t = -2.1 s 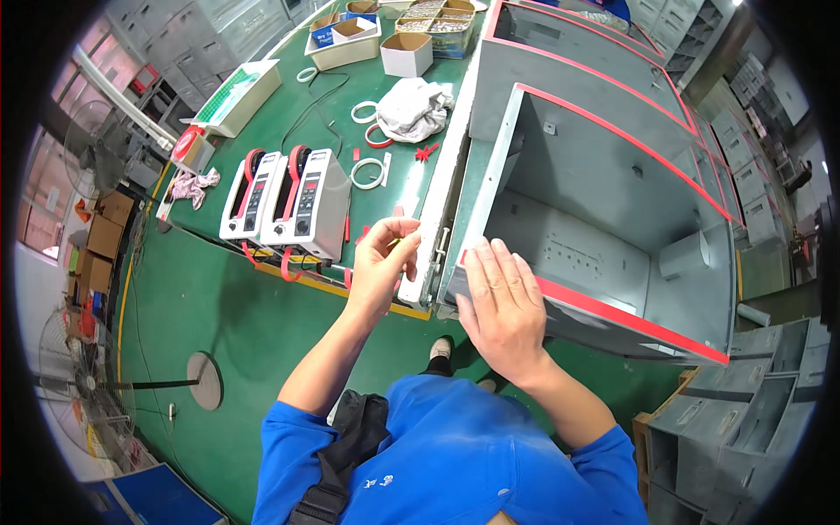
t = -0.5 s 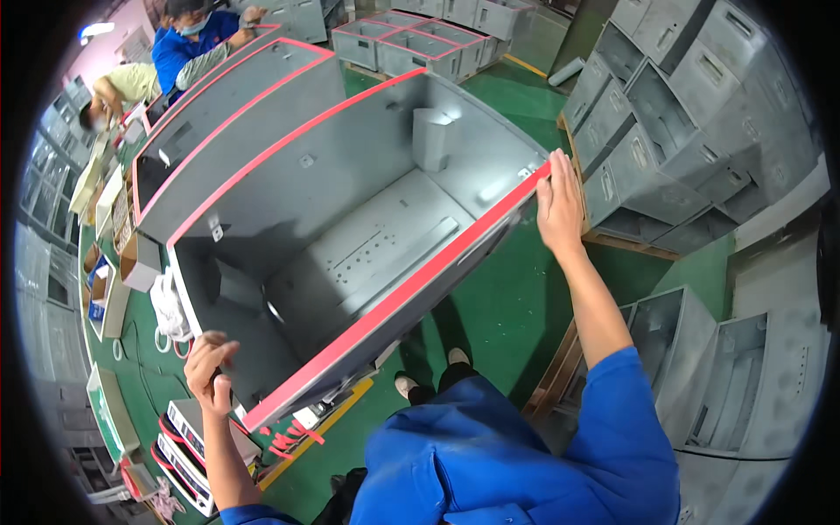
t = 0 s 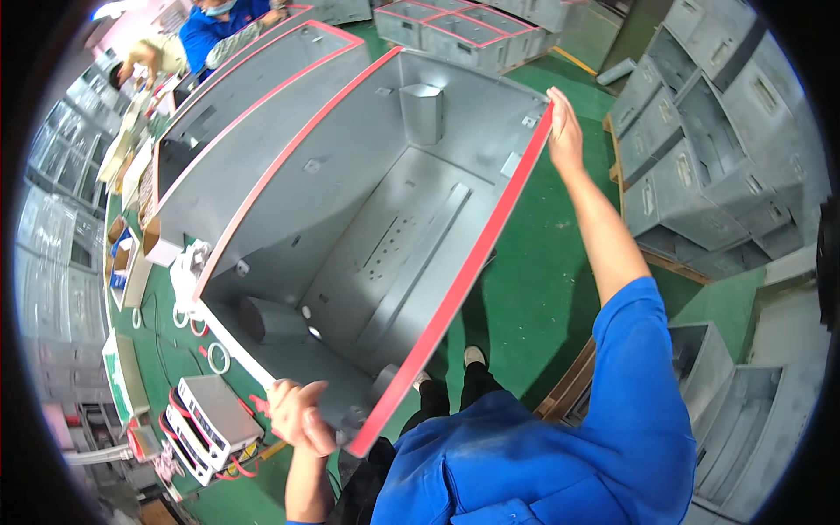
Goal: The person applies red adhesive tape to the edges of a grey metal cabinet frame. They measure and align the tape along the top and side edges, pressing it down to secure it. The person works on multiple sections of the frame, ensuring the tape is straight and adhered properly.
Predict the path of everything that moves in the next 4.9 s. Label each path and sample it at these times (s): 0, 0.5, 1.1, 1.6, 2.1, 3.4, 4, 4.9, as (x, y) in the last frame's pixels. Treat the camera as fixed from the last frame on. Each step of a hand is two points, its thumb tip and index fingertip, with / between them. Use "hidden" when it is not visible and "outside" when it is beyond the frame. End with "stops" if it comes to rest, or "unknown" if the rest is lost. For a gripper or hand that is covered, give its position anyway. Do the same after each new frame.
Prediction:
strip of red tape: (243, 469) (243, 469) (243, 469) (253, 456) (323, 503) (279, 402) (296, 376) (304, 378)
left hand: (313, 407)/(320, 385) (342, 441)/(335, 420) (252, 463)/(250, 455) (258, 457)/(261, 456) (332, 502)/(327, 495) (198, 356)/(197, 347) (206, 299)/(206, 299) (207, 293)/(207, 297)
right hand: (557, 106)/(551, 91) (465, 325)/(462, 290) (415, 454)/(419, 440) (409, 432)/(412, 425) (337, 506)/(328, 496) (454, 429)/(465, 416) (426, 423)/(431, 420) (418, 429)/(429, 426)

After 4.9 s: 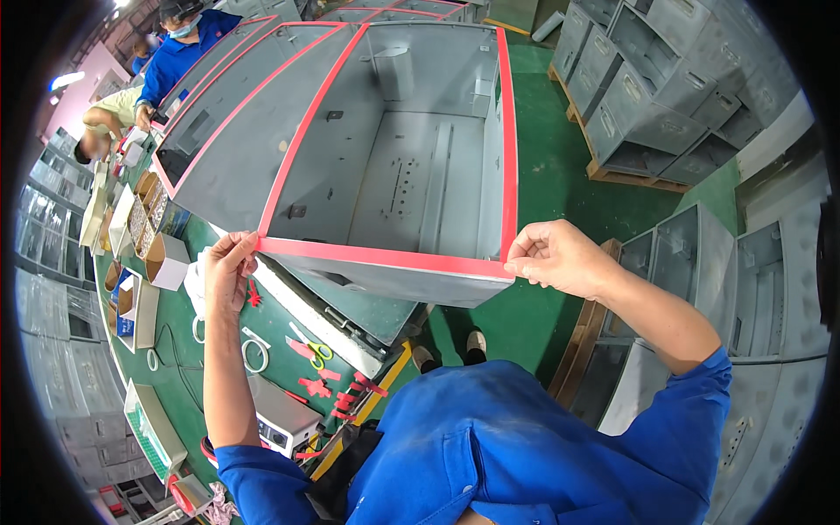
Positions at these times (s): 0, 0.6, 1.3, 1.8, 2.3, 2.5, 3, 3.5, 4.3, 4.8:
strip of red tape: (383, 257) (385, 257) (384, 256) (386, 259) (386, 258) (387, 257) (381, 274) (377, 291) (388, 258) (388, 258)
right hand: (508, 268)/(515, 266) (511, 267)/(515, 270) (509, 269)/(514, 267) (510, 269)/(512, 269) (507, 269)/(513, 269) (506, 268)/(513, 268) (511, 301)/(519, 292) (508, 321)/(518, 317) (505, 267)/(510, 266) (509, 268)/(511, 268)

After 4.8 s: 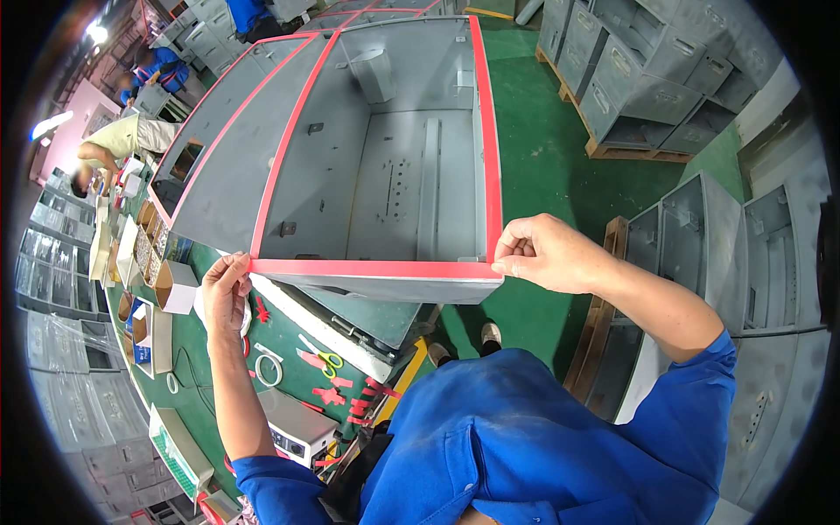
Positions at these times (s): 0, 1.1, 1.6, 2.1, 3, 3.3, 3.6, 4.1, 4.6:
strip of red tape: (374, 269) (377, 270) (375, 268) (372, 260) (371, 252) (372, 253) stops
left hand: (242, 256)/(243, 257) (243, 258)/(243, 258) (245, 258)/(245, 258) (254, 254)/(253, 256) (262, 253)/(259, 254) (263, 252)/(260, 255) (263, 252)/(260, 255) (263, 254)/(260, 255) (257, 254)/(246, 239)
right hand: (499, 266)/(502, 265) (513, 259)/(513, 249) (509, 268)/(509, 251) (514, 257)/(517, 241) (516, 251)/(523, 238) (517, 251)/(524, 238) (517, 250)/(523, 237) (519, 253)/(524, 239) (522, 257)/(521, 239)

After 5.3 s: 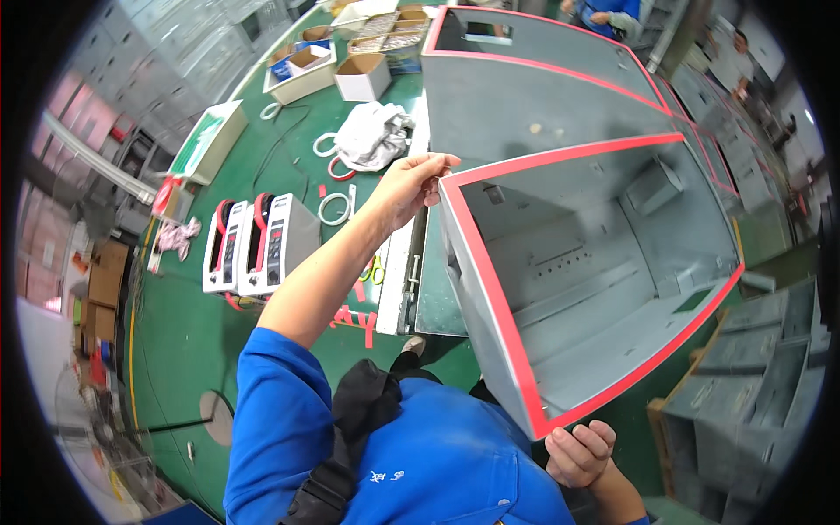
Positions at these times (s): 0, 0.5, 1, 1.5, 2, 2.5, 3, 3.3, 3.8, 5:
grey metal cabinet frame: (584, 269) (615, 299) stops
strip of red tape: hidden (282, 323) (282, 323) (282, 323) (282, 323) (282, 323) (282, 323) (282, 323) (282, 323) (273, 299)
left hand: (446, 160)/(457, 165) (403, 187)/(410, 180) (460, 324)/(479, 296) (479, 351)/(513, 323) (506, 393)/(527, 369) (508, 408)/(529, 383) (433, 209)/(453, 172) (431, 211)/(448, 169) (530, 448)/(545, 420) (281, 290)/(266, 291)
right hand: (555, 454)/(548, 444) (558, 293)/(533, 268) (497, 248)/(460, 259) (497, 246)/(462, 258) (585, 268)/(543, 256) (598, 327)/(557, 303) (619, 380)/(617, 326) (618, 377)/(610, 321) (577, 400)/(570, 360) (568, 284)/(569, 229)

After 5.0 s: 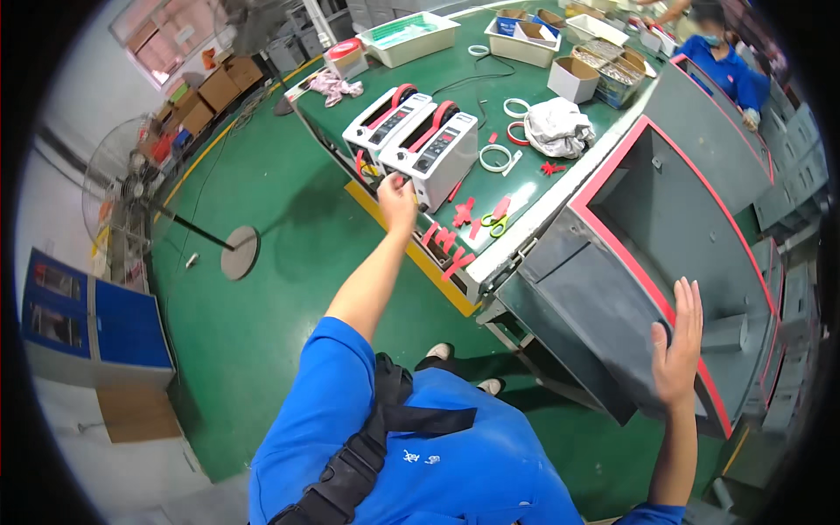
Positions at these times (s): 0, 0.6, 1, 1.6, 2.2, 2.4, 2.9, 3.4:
strip of red tape: (399, 184) (402, 251) (538, 410) (680, 497) (762, 389) (764, 372) (754, 353) (744, 358)
left hand: (412, 182)/(397, 174) (400, 263)/(395, 259) (522, 410)/(520, 400) (602, 470)/(604, 467) (695, 402)/(690, 398) (700, 404)/(697, 397) (712, 427)/(707, 429) (711, 439)/(706, 445)
right hand: (656, 324)/(682, 284) (658, 308)/(680, 288) (536, 420)/(546, 407) (716, 498)/(719, 495) (782, 365)/(781, 364) (781, 332)/(781, 330) (772, 298)/(770, 297) (766, 302)/(764, 300)

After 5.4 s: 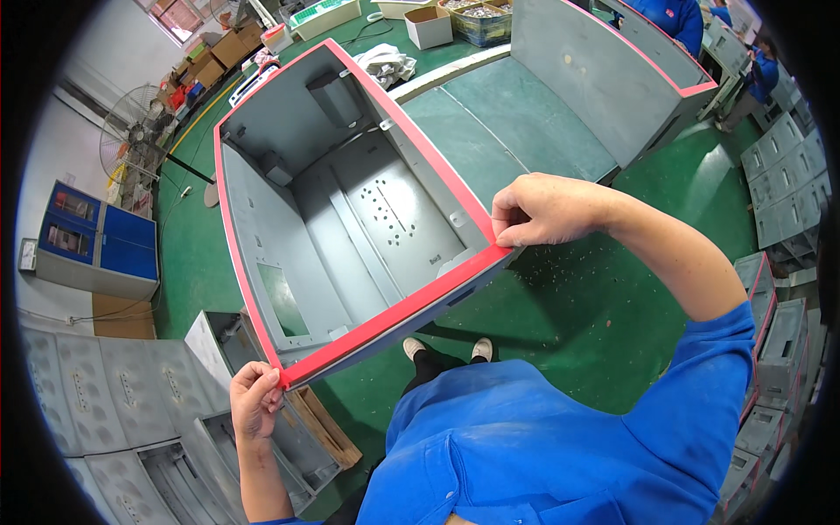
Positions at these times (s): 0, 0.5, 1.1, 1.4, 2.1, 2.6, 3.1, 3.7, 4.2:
strip of red tape: (399, 312) (397, 314) (398, 314) (385, 320) (378, 323) (380, 324) (380, 323) (405, 319) (437, 314)
right hand: (509, 242)/(513, 240) (507, 241)/(514, 237) (514, 238)/(508, 227) (515, 233)/(509, 223) (522, 223)/(519, 211) (519, 224)/(521, 213) (520, 223)/(521, 211) (519, 228)/(513, 221) (529, 232)/(529, 225)

